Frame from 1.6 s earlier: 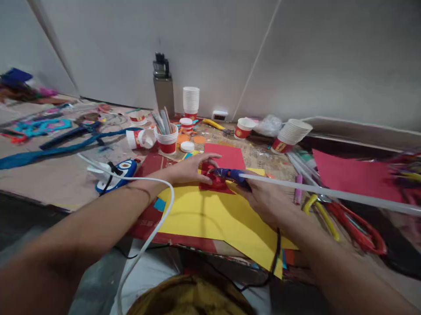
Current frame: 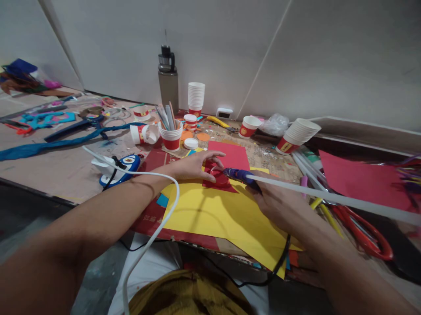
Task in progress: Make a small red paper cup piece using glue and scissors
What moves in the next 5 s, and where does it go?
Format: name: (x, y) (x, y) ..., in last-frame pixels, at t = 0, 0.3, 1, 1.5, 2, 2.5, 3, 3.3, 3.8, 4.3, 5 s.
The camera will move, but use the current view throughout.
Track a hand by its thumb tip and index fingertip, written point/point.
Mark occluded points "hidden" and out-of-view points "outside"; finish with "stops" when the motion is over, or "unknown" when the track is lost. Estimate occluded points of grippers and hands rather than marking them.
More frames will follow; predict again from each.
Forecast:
blue hot glue gun: (243, 176) (237, 176) (238, 176) (242, 174) (253, 168) (250, 170) (253, 166) (255, 166) (268, 160) (273, 163) (265, 168)
small red paper cup piece: (216, 173) (216, 172) (215, 173) (216, 174) (219, 175) (219, 175) (219, 175) (219, 175) (232, 173) (235, 178) (233, 173)
left hand: (216, 181)/(226, 156) (216, 181)/(226, 156) (216, 181)/(227, 156) (216, 182)/(227, 156) (216, 164)/(221, 150) (218, 147)/(219, 141) (218, 150)/(216, 145) (220, 148)/(216, 144) (209, 150)/(204, 142) (235, 167)/(237, 150) (235, 178)/(238, 156)
right hand: (249, 187)/(251, 189) (241, 183)/(238, 185) (244, 184)/(243, 187) (245, 183)/(243, 182) (253, 179)/(248, 172) (253, 183)/(250, 179) (255, 179)/(251, 177) (257, 179)/(251, 176) (269, 174)/(262, 166) (272, 176)/(265, 163) (264, 179)/(256, 170)

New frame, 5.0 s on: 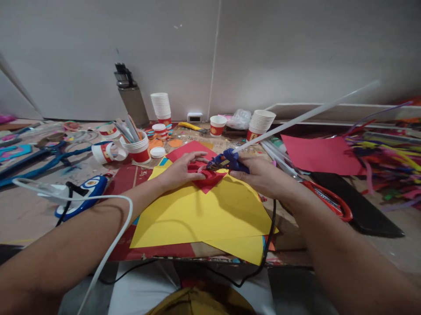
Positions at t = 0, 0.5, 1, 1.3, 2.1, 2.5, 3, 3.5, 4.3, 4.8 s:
blue hot glue gun: (228, 161) (226, 162) (224, 164) (222, 165) (222, 167) (222, 167) stops
right hand: (228, 171)/(222, 164) (226, 172)/(221, 163) (223, 174)/(220, 168) (225, 175)/(227, 174) (227, 174)/(224, 171) (229, 174)/(229, 174) (231, 174)/(231, 175) (229, 174)/(227, 171) (229, 175)/(224, 169) (232, 175)/(230, 171)

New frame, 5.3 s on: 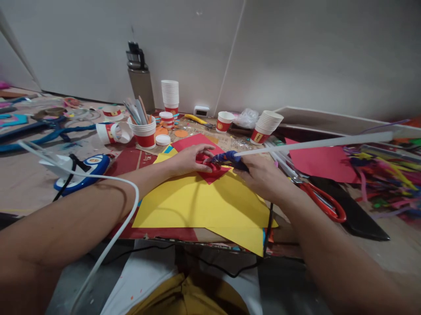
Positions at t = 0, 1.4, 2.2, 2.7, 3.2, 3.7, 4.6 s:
right hand: (234, 168)/(232, 163) (238, 169)/(237, 168) (237, 169)/(237, 167) (235, 169)/(234, 166) (240, 169)/(239, 167) (235, 169)/(235, 167) (240, 170)/(241, 167)

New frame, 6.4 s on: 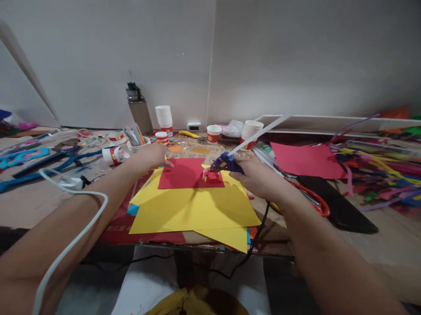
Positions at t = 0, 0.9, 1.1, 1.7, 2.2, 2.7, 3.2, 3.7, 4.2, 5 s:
left hand: (176, 167)/(166, 162) (207, 178)/(218, 156) (207, 178)/(218, 156) (207, 178)/(216, 155) (207, 178)/(216, 155) (207, 178)/(217, 155) (207, 178)/(216, 155) (207, 179)/(217, 155) (207, 178)/(217, 155) (195, 177)/(205, 157)

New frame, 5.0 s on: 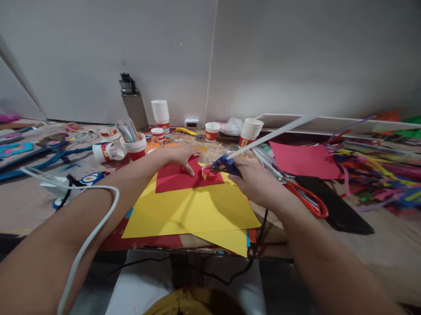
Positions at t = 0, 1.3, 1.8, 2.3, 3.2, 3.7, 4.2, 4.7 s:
blue hot glue gun: (226, 164) (222, 162) (221, 162) (219, 164) (218, 163) (221, 163) (215, 165) (220, 164)
red paper sheet: (187, 175) (184, 198) stops
left hand: (193, 176)/(203, 155) (200, 169)/(205, 153) stops
right hand: (229, 173)/(229, 169) (225, 171)/(221, 166) (222, 171)/(217, 163) (219, 172)/(218, 167) (220, 172)/(221, 168) (223, 172)/(224, 168) (217, 173)/(218, 169) (223, 172)/(224, 170)

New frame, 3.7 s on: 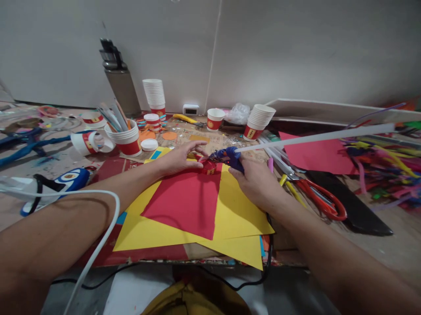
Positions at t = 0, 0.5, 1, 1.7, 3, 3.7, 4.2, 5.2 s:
blue hot glue gun: (227, 157) (221, 159) (227, 158) (225, 157) (223, 159) (219, 160) (226, 157) (224, 157)
small red paper cup piece: (210, 165) (210, 166) (211, 165) (211, 165) (210, 166) (209, 167) (207, 164) (201, 164)
left hand: (203, 166)/(208, 144) (203, 166)/(208, 144) (203, 166)/(208, 144) (202, 166)/(208, 144) (203, 167)/(208, 144) (203, 168)/(209, 144) (197, 171)/(204, 146) (188, 168)/(198, 150)

